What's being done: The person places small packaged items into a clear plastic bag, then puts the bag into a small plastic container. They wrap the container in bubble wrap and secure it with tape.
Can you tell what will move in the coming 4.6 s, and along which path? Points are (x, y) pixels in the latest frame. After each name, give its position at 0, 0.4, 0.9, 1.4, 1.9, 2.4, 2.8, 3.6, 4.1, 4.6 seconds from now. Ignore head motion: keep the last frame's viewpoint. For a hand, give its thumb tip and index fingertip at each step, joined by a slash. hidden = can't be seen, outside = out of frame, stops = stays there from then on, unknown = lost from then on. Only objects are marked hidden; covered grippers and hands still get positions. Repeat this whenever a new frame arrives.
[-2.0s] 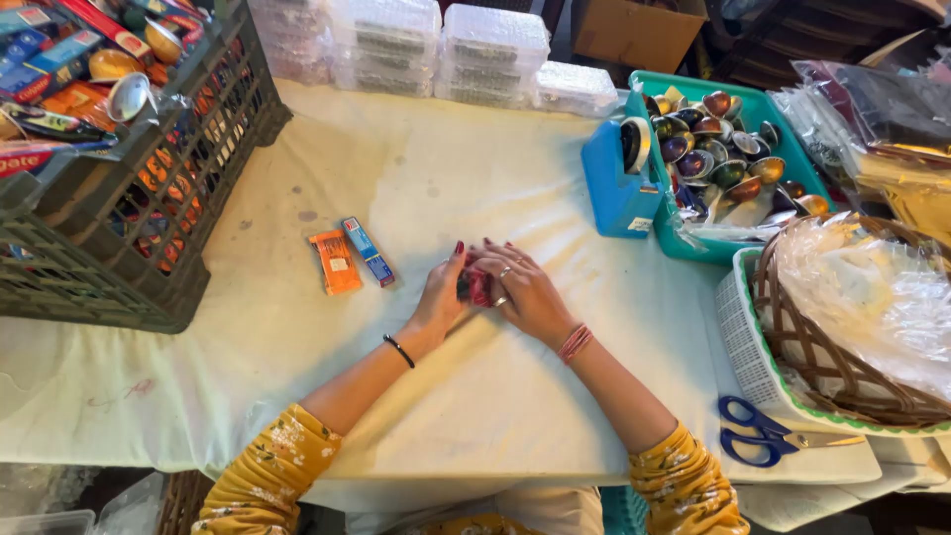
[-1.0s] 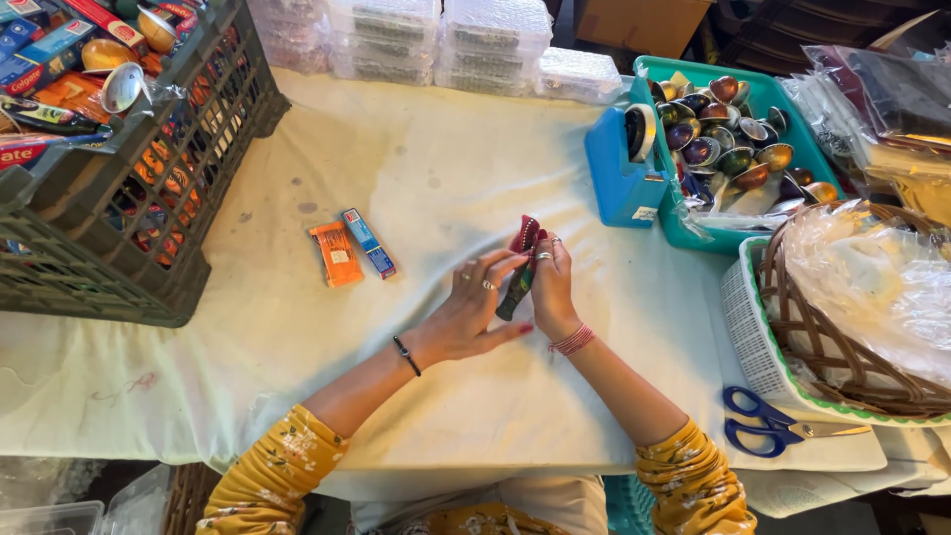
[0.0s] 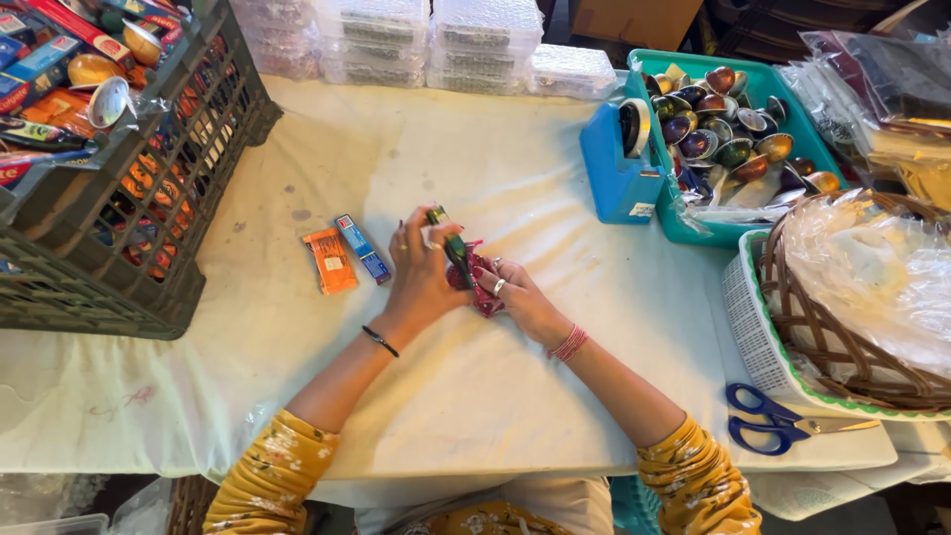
small dark green bottle: (453, 247) (464, 254) (379, 221) (523, 269) stops
red patterned cloth: (478, 282) (494, 262) (487, 264) (550, 230) (525, 232) (585, 253) stops
small blue and red toothpaste box: (363, 250) (363, 250) (414, 247) (468, 243) (456, 258) stops
small orange packet: (330, 262) (330, 262) (323, 244) (433, 257) (428, 263) stops
small clear plastic bag: hidden hidden hidden hidden hidden hidden hidden hidden outside (521, 215)
left hand: (479, 290)/(454, 225) (480, 283)/(464, 233) (398, 244)/(356, 209) (521, 315)/(519, 259) (554, 372)/(542, 311) (557, 410)/(573, 357) (558, 412)/(576, 360) (556, 408)/(571, 357) (556, 407)/(570, 356) (499, 284)/(440, 209)
right hand: (478, 273)/(462, 266) (500, 254)/(486, 256) (494, 259)/(484, 255) (559, 222)/(551, 220) (535, 233)/(526, 221) (617, 257)/(618, 237) (904, 194)/(907, 182) (942, 228)/(950, 226) outside (592, 179)/(585, 168)

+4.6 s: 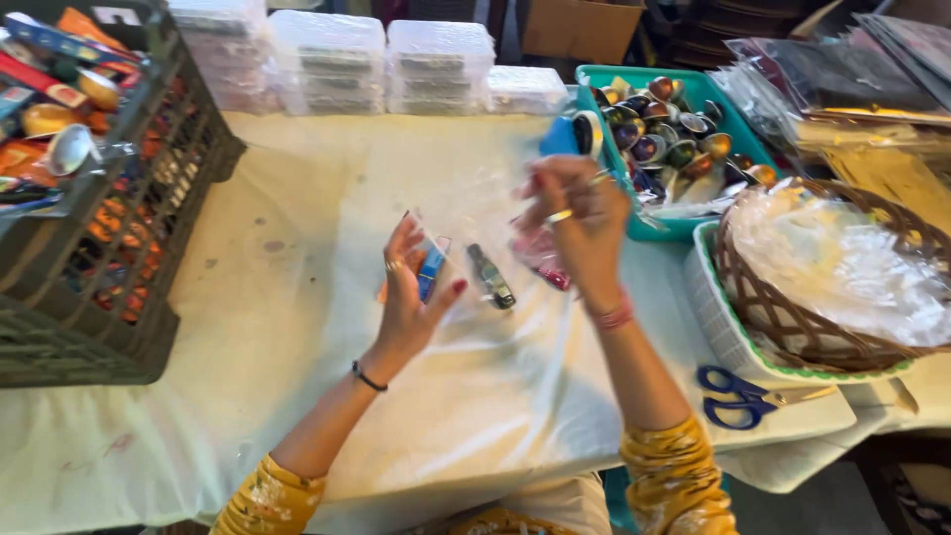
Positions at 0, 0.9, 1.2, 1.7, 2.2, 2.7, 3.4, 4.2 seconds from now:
small dark green bottle: (492, 278) (492, 278) (492, 278) (492, 278) (492, 278) (482, 259) (492, 242) (528, 227)
small clear plastic bag: (483, 215) (401, 240) (433, 210) (437, 207) (420, 220) (352, 212) (410, 275) (474, 304)
left hand: (469, 284)/(407, 217) (370, 227)/(382, 227) (418, 260)/(416, 265) (415, 258)/(409, 252) (405, 259)/(394, 268) (341, 225)/(356, 225) (426, 270)/(436, 269) (449, 296)/(442, 298)
right hand: (545, 178)/(539, 168) (450, 272)/(445, 273) (479, 242)/(468, 244) (485, 240)/(476, 238) (485, 242)/(475, 243) (467, 260)/(467, 256) (489, 259)/(495, 232) (528, 216)/(539, 190)

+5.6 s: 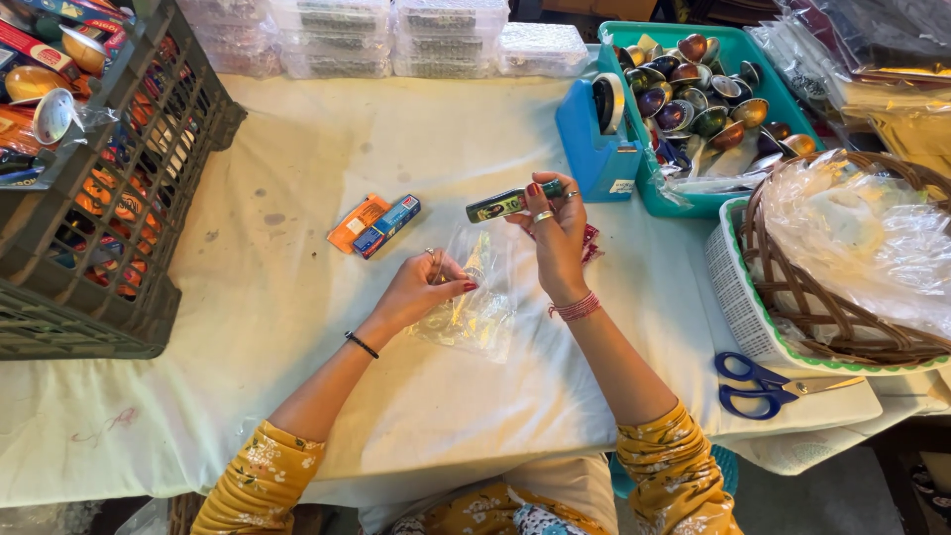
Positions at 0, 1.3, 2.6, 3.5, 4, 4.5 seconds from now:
small dark green bottle: (508, 204) (501, 225) (501, 228) (428, 301) (443, 283) (447, 268)
small clear plastic bag: (473, 294) (469, 307) (465, 309) (455, 311) (467, 293) (472, 284)
left hand: (470, 285)/(457, 282) (471, 289)/(460, 285) (466, 276)/(454, 277) (446, 254)/(446, 245) (448, 261)/(454, 248) (451, 272)/(451, 236)
right hand: (536, 188)/(539, 177) (524, 197)/(546, 177) (508, 204)/(531, 179) (450, 265)/(442, 252) (480, 249)/(462, 235) (486, 225)/(475, 225)

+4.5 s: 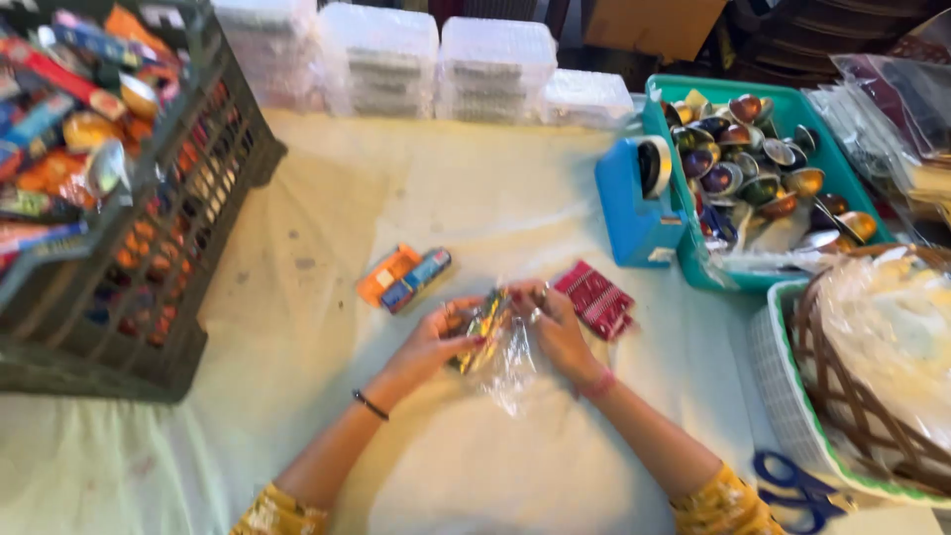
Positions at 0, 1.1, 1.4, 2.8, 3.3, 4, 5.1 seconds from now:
small dark green bottle: (475, 331) (472, 318) (469, 315) (437, 330) (439, 345) (437, 346) (443, 365)
small blue and red toothpaste box: (415, 281) (415, 281) (415, 281) (415, 273) (514, 250) (539, 250) (509, 283)
small clear plastic bag: (499, 351) (496, 343) (487, 342) (470, 335) (467, 358) (473, 345) (484, 362)
left hand: (479, 338)/(482, 298) (470, 330)/(451, 282) (465, 327)/(455, 280) (443, 316)/(450, 310) (459, 327)/(460, 337) (454, 329)/(459, 323) (475, 350)/(471, 347)
right hand: (518, 293)/(507, 290) (506, 297)/(493, 290) (510, 297)/(498, 285) (457, 278)/(452, 261) (559, 257)/(554, 249) (579, 258)/(567, 272) (549, 271)/(547, 279)

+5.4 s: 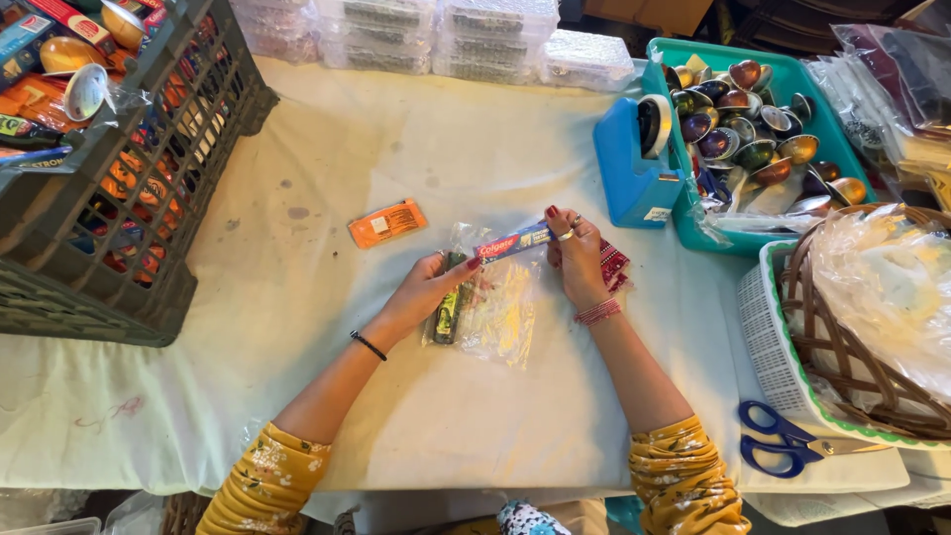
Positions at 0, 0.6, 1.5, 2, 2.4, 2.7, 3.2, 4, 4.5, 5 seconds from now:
small dark green bottle: (449, 302) (451, 304) (451, 305) (448, 318) (450, 301) (452, 296) (453, 298) (451, 299) (443, 291) (429, 269)
small blue and red toothpaste box: (514, 244) (495, 273) (471, 308) (468, 320) (472, 303) (475, 301) (472, 304) (472, 305) (466, 293) (454, 267)
small orange packet: (388, 223) (388, 223) (388, 223) (390, 219) (551, 198) (544, 210) (521, 248) (521, 266) (497, 286) (486, 268)
small clear plastic bag: (486, 300) (483, 306) (478, 311) (476, 326) (479, 306) (484, 301) (484, 303) (482, 303) (475, 286) (465, 261)
left hand: (474, 264)/(480, 270) (483, 276)/(483, 279) (490, 290)/(483, 261) (483, 297)/(481, 277) (489, 290)/(483, 261) (493, 288)/(484, 263) (491, 289)/(483, 261) (487, 284)/(484, 255) (475, 271)/(471, 244) (455, 250)/(451, 223)
right hand: (554, 211)/(552, 227) (528, 236)/(526, 229) (458, 217)/(452, 196) (416, 229)/(392, 213) (573, 199)/(552, 192) (556, 215)/(561, 198) (535, 234)/(534, 217) (527, 239)/(529, 236) (520, 228)/(502, 249) (508, 240)/(494, 231)

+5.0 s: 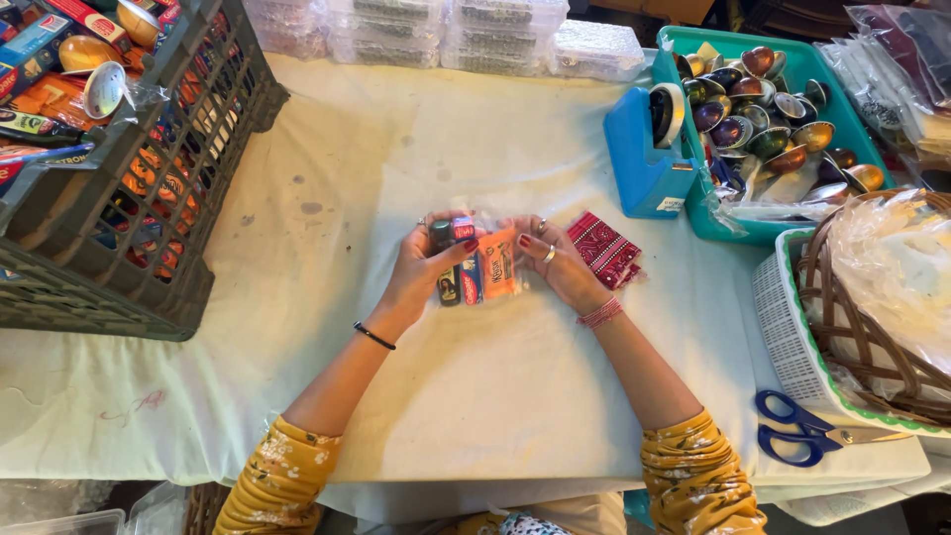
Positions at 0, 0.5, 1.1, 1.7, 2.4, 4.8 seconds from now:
small dark green bottle: (444, 265) (466, 246) (449, 237) (445, 247) (448, 236) (457, 256)
small blue and red toothpaste box: (468, 262) (487, 241) (471, 233) (468, 242) (470, 236) (478, 253)
small orange packet: (499, 263) (518, 246) (501, 241) (497, 252) hidden (495, 275)
small clear plastic bag: (480, 256) (502, 228) (489, 225) (478, 232) (476, 232) (490, 252)
left hand: (470, 244)/(465, 217) (470, 255)/(471, 236) (459, 233)/(462, 225) (452, 233)/(450, 220) (481, 274)/(470, 224) (17, 522)/(8, 482)
right hand: (523, 234)/(507, 225) (544, 223)/(542, 218) (534, 222)/(524, 222) (520, 225)/(517, 226) (486, 269)/(484, 214) (499, 264)/(491, 233)

